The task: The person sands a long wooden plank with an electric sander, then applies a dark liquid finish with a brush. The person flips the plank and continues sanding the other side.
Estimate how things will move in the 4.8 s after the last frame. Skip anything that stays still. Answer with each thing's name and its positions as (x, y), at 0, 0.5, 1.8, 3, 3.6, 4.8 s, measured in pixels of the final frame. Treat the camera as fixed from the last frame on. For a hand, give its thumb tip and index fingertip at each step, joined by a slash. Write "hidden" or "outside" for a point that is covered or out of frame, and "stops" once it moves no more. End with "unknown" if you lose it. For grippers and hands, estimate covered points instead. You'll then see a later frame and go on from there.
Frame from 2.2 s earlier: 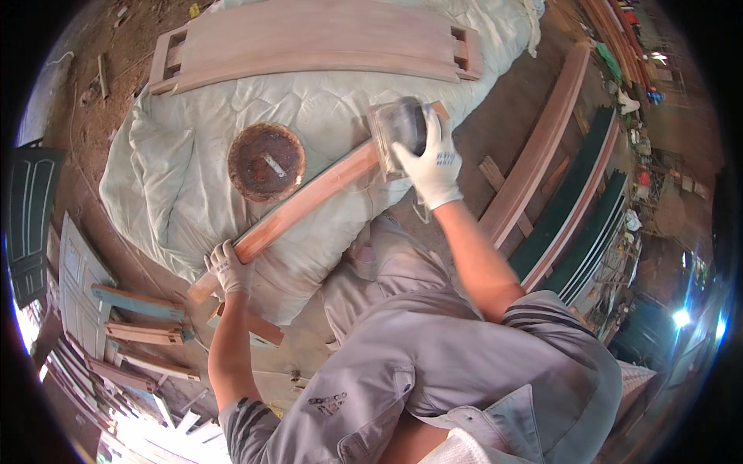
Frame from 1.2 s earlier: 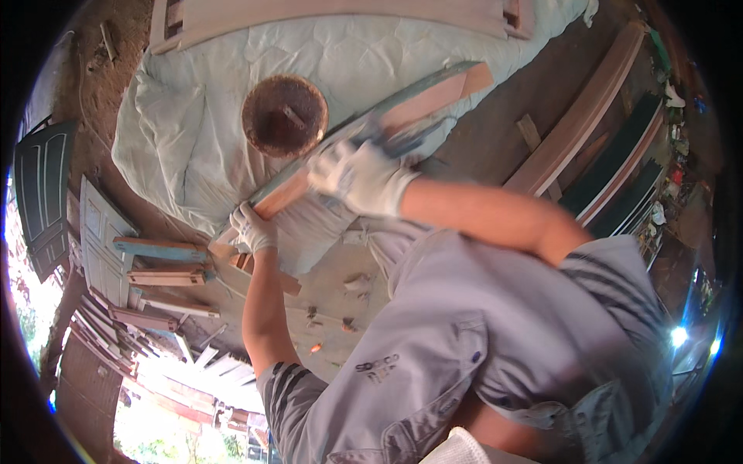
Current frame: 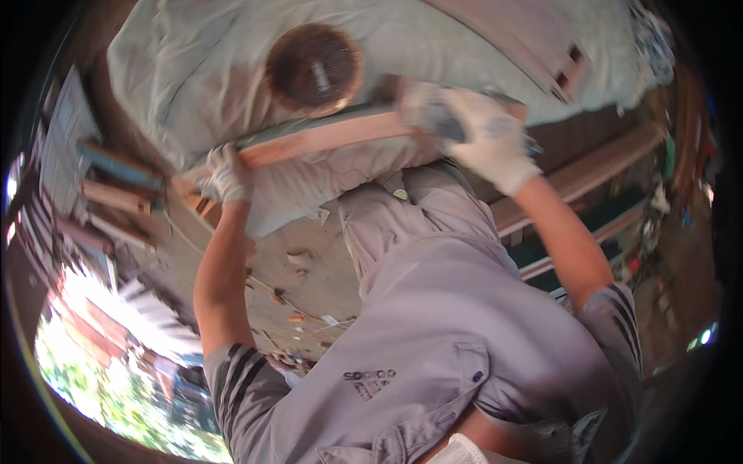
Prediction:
electric hand sander: (432, 114) (379, 127) (415, 136) (218, 184) (455, 129) (406, 121)
long wooden plank with one green face: (337, 130) (300, 140) (295, 129) (244, 134) (321, 120) (343, 128)
left hand: (241, 160)/(231, 145) (281, 149)/(260, 126) (184, 152)/(195, 153) (198, 134)/(208, 135) (193, 145)/(200, 143) (189, 153)/(194, 152)
right hand: (454, 133)/(441, 94) (404, 146)/(387, 105) (432, 157)/(426, 115) (236, 190)/(206, 169) (474, 150)/(473, 110) (423, 148)/(416, 105)

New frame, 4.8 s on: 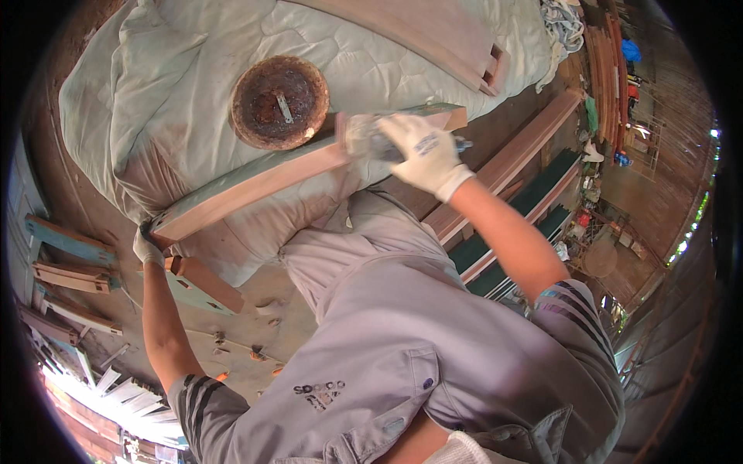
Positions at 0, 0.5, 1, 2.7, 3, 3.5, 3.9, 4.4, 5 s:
electric hand sander: (374, 138) (436, 131) (239, 215) (405, 138) (437, 112) (405, 139) (414, 125) (464, 136) (491, 141)
long wooden plank with one green face: (290, 166) (289, 168) (253, 175) (281, 164) (301, 151) (290, 157) (267, 158) (281, 162) (297, 175)
left hand: (142, 218)/(147, 216) (144, 218)/(149, 214) (156, 207)/(164, 201) (206, 179)/(230, 168) (207, 175)/(230, 162) (220, 175)/(233, 170) (240, 157)/(246, 160) (247, 166)/(216, 208) (254, 174)/(224, 198)
right hand: (392, 159)/(381, 122) (455, 148)/(452, 117) (268, 231)/(229, 211) (370, 153)/(352, 125) (440, 126)/(442, 98) (418, 159)/(420, 114) (436, 141)/(433, 106) (470, 163)/(474, 153) (496, 161)/(498, 155)

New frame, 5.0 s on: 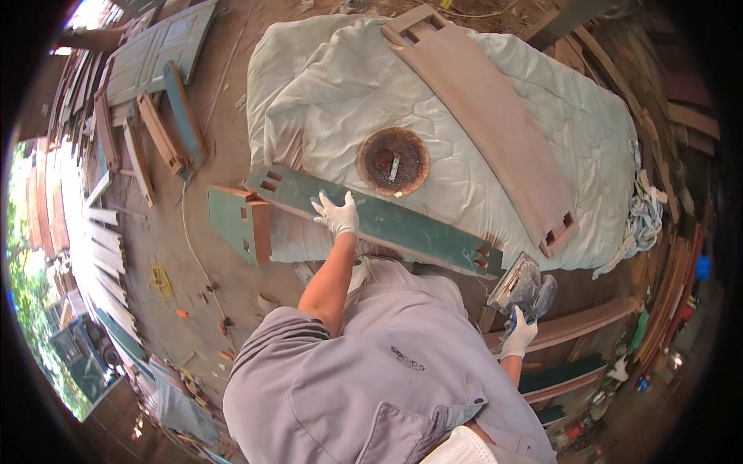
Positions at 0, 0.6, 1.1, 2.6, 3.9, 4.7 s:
electric hand sander: (522, 289) (531, 273) (523, 293) (565, 243) (578, 242) (540, 269)
long wooden plank with one green face: (374, 219) (379, 223) (379, 223) (406, 212) (389, 232) (394, 260)
round brown bowl with a scraper inside: (392, 162) (401, 160) (338, 108) stops
left hand: (349, 194)/(319, 191) (376, 179)/(378, 181) (315, 125)/(310, 131) (350, 176)/(349, 158) (351, 195)/(364, 188) (383, 211)/(391, 211)
right hand: (517, 306)/(522, 304) (526, 291)/(530, 289) (518, 309)/(524, 309) (558, 252)/(559, 257) (560, 254)/(563, 242) (549, 269)/(552, 273)

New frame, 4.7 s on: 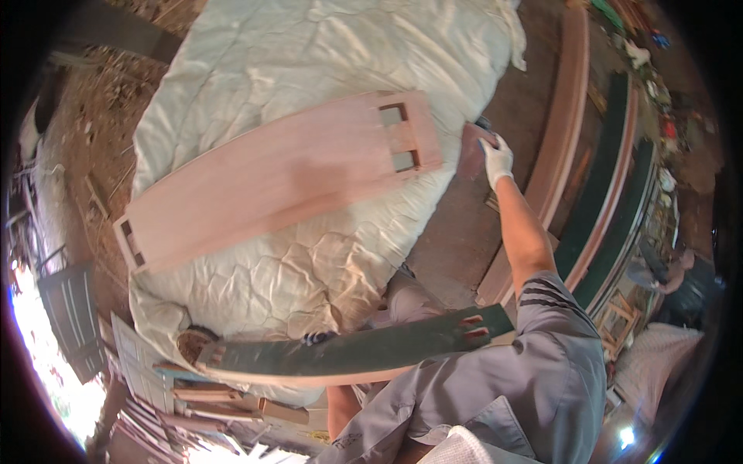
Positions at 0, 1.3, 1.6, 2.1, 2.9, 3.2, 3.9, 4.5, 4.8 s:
electric hand sander: (475, 146) (410, 30) (410, 30) (410, 30) (410, 30) (410, 30) (421, 17) (276, 160) (277, 131)
long wooden plank with one green face: (354, 355) (322, 304) (298, 276) (256, 233) (228, 195) stops
left hand: (300, 349)/(301, 347) (308, 285)/(317, 268) (287, 286)/(300, 265) (230, 248)/(245, 244) (245, 212)/(256, 213) (317, 265)/(320, 262) (370, 375)/(374, 376) (398, 365)/(401, 362) (411, 367)/(413, 363)
right hand: (482, 138)/(491, 132) (415, 315)/(391, 259) (404, 292)/(386, 257) (339, 218)/(329, 198) (295, 153)/(304, 129) (374, 64)/(384, 53) (450, 26)/(448, 31) (332, 122)/(334, 103) (343, 109)/(345, 81)

